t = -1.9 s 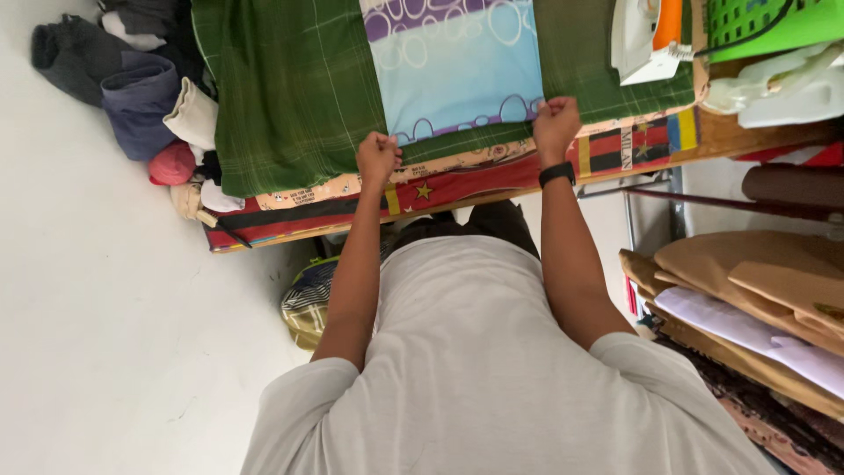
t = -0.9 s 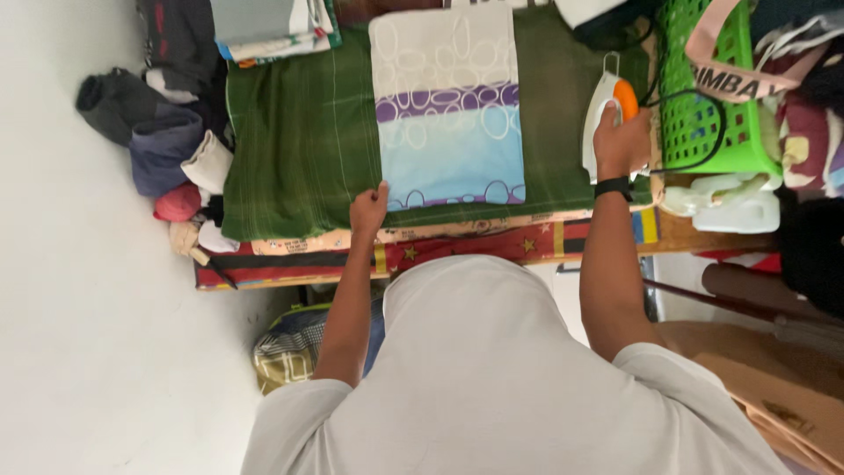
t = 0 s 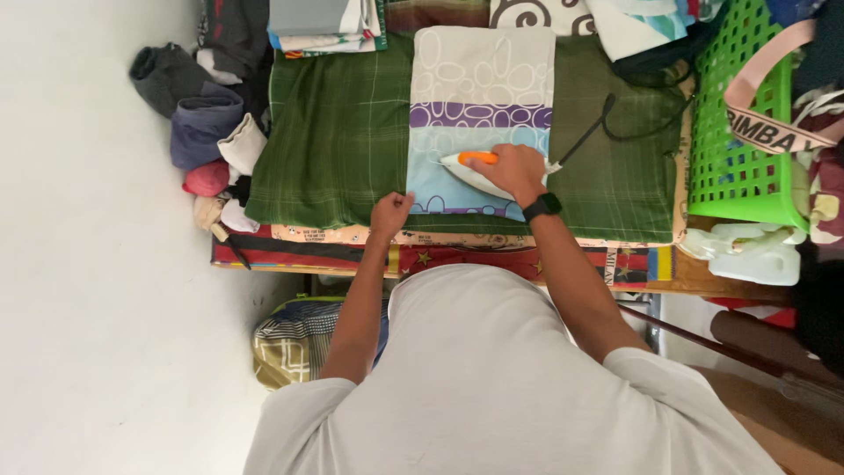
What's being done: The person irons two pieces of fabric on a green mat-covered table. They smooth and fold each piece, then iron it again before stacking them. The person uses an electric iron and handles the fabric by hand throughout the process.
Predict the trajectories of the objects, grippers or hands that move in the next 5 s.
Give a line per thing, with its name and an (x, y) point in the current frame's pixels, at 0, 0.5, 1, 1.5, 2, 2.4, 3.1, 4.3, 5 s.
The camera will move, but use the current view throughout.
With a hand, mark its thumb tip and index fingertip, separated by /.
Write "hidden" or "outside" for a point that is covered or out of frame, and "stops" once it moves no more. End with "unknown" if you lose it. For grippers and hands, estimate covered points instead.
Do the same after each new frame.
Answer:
white iron with orange handle: (485, 173) (471, 195) (489, 197) (466, 171) (548, 140) (527, 154) (450, 102) (541, 187) (525, 201)
left hand: (411, 194)/(404, 204) (408, 200)/(402, 205) (417, 199)/(402, 205) (414, 202)/(398, 204) (414, 199)/(398, 206) (413, 154)/(400, 163) (407, 147)/(399, 153) (411, 185)/(397, 196) (413, 210)/(408, 220)
right hand: (466, 166)/(493, 167) (452, 195)/(477, 180) (481, 193)/(495, 188) (457, 161)/(476, 160) (548, 119)/(561, 132) (526, 139)/(538, 144) (447, 93)/(464, 94) (543, 169)/(554, 186) (519, 192)/(533, 191)

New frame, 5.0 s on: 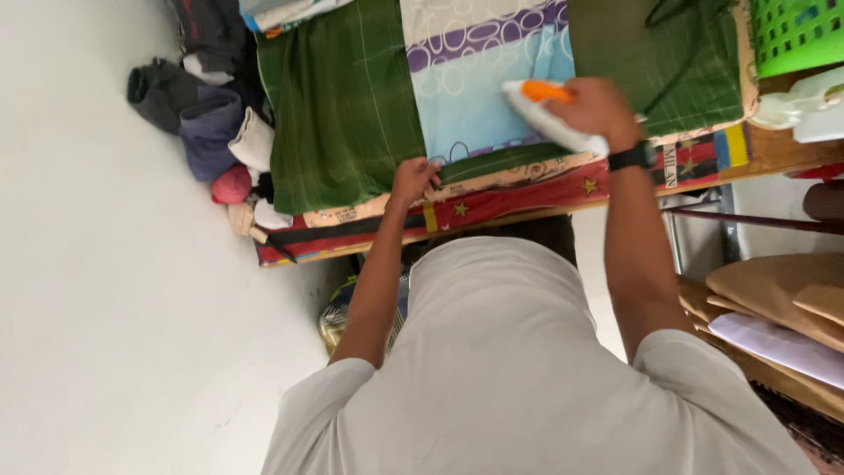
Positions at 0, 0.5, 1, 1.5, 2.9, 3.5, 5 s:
blue, purple and cream patterned cloth: (488, 53) (488, 53) (488, 53) (488, 53) (488, 53) (482, 69) (511, 111)
white iron with orange handle: (554, 113) (455, 143) (545, 103) (489, 123) (690, 53) (685, 80) (685, 80)
left hand: (437, 162)/(435, 174) (433, 167)/(432, 174) (429, 165)/(427, 174) (430, 167)/(427, 177) (428, 165)/(428, 174) (472, 134)/(455, 139) (375, 130)/(369, 120)
right hand: (545, 107)/(562, 101) (448, 137)/(463, 130) (552, 85)/(569, 92) (490, 117)/(506, 114) (687, 45)/(730, 26) (473, 141)/(461, 118) outside/(687, 16)

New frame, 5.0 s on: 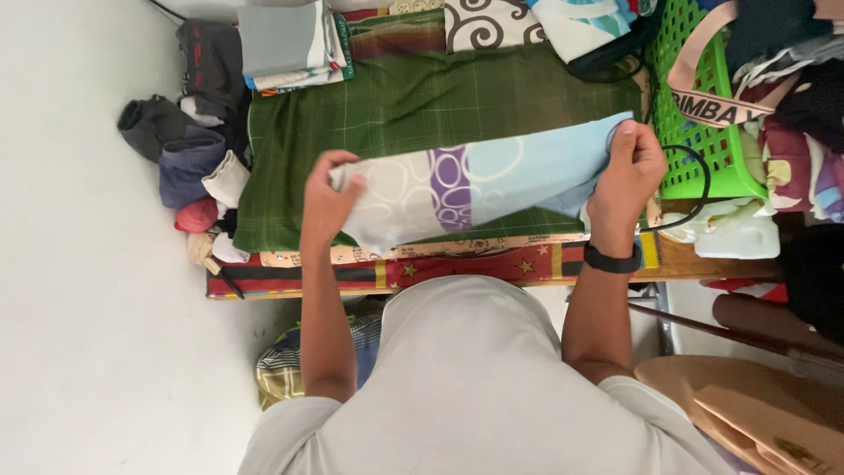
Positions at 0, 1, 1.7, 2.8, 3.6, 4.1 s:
blue, purple and cream patterned cloth: (475, 182) (469, 134) (462, 168) (464, 143) (457, 154) (462, 195)
left hand: (354, 174)/(352, 164) (448, 168)/(445, 142) (397, 160)/(400, 157) (362, 200)/(373, 190) (384, 199)/(383, 198) (427, 156)/(424, 167)
right hand: (629, 124)/(613, 138) (470, 172)/(472, 149) (539, 159)/(534, 154) (584, 194)/(569, 190) (534, 193)/(539, 185) (499, 147)/(490, 137)

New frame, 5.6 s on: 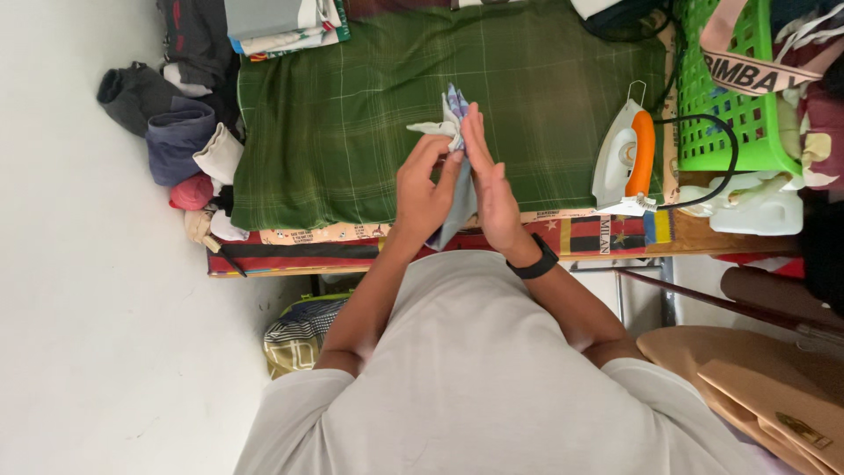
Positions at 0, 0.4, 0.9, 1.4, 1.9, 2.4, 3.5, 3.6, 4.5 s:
blue, purple and cream patterned cloth: (456, 172) (463, 193) (475, 166) (471, 184) (463, 191) (495, 180) (454, 125) stops
white iron with orange handle: (626, 157) (626, 157) (626, 157) (626, 157) (626, 157) (626, 157) (626, 157) (626, 157) (484, 143)
left hand: (463, 158)/(459, 147) (467, 186)/(462, 158) (424, 162)/(420, 153) (436, 169)/(437, 156) (470, 188)/(455, 159) (442, 182)/(441, 176) (403, 203)/(395, 183) (398, 189)/(388, 175) (396, 165)/(394, 167)
right hand: (494, 169)/(466, 118) (472, 179)/(472, 160) (509, 164)/(517, 155) (506, 167)/(527, 128) (465, 183)/(455, 155) (553, 142)/(553, 128) (588, 161)/(589, 158) (615, 146)/(621, 144) (495, 138)/(498, 136)

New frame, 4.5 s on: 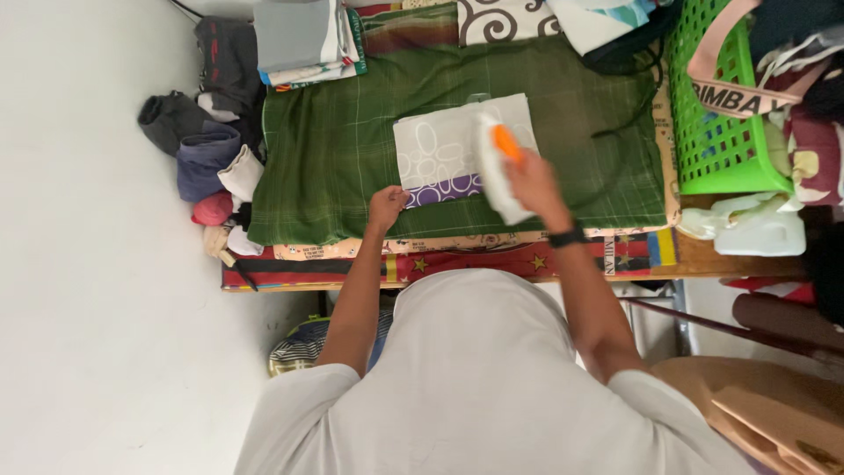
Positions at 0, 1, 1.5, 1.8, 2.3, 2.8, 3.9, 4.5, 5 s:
blue, purple and cream patterned cloth: (464, 150) (464, 150) (464, 150) (464, 150) (495, 167) (496, 199) (490, 167) (469, 180) (460, 186)
white iron with orange handle: (501, 166) (518, 144) (587, 140) (608, 152) (616, 153) stops
left hand: (410, 188)/(408, 190) (406, 189)/(402, 191) (410, 192)/(406, 194) (416, 188)/(416, 191) (498, 191)/(500, 190) (481, 202)/(435, 149) (448, 170)/(451, 154) (427, 239)/(444, 225) (423, 195)/(425, 198)
right hand: (508, 164)/(511, 162) (517, 125)/(532, 128) (590, 119)/(607, 127) (614, 133)/(636, 138) (497, 220)/(522, 169) (525, 200)/(514, 182) (548, 153)/(537, 136) (525, 235)/(509, 222) (504, 199)/(503, 195)

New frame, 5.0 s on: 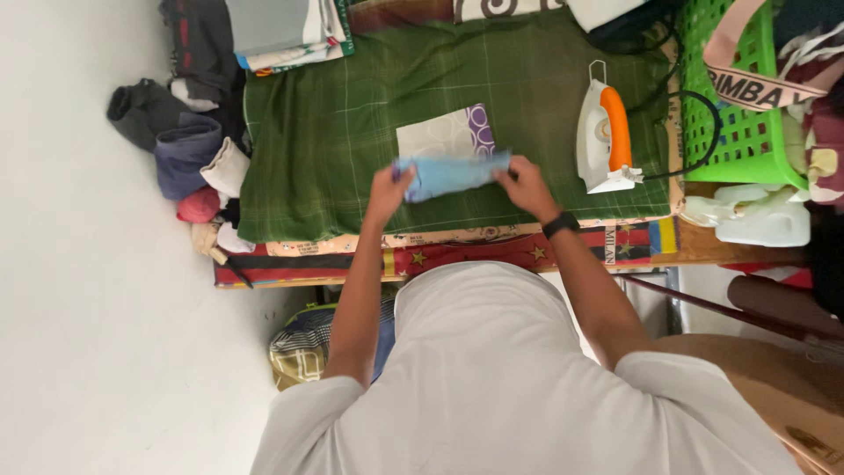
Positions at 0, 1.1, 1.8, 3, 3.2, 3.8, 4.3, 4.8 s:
blue, purple and cream patterned cloth: (451, 158) (449, 130) stops
white iron with orange handle: (605, 137) (616, 128) (562, 152) (436, 157) (438, 165) (438, 160) (426, 144) (438, 147)
left hand: (412, 168)/(414, 171) (417, 149)/(398, 155) (413, 154)/(413, 159) (413, 155)/(412, 159) (412, 157)/(412, 163) (410, 156)/(411, 163) (408, 151)/(412, 163) (408, 165)/(403, 169)
right hand: (497, 173)/(496, 168) (592, 107)/(618, 95) (562, 129)/(565, 143) (429, 139)/(445, 147) (431, 152)/(447, 158) (430, 146)/(436, 158) (417, 124)/(432, 143) (425, 123)/(441, 131)

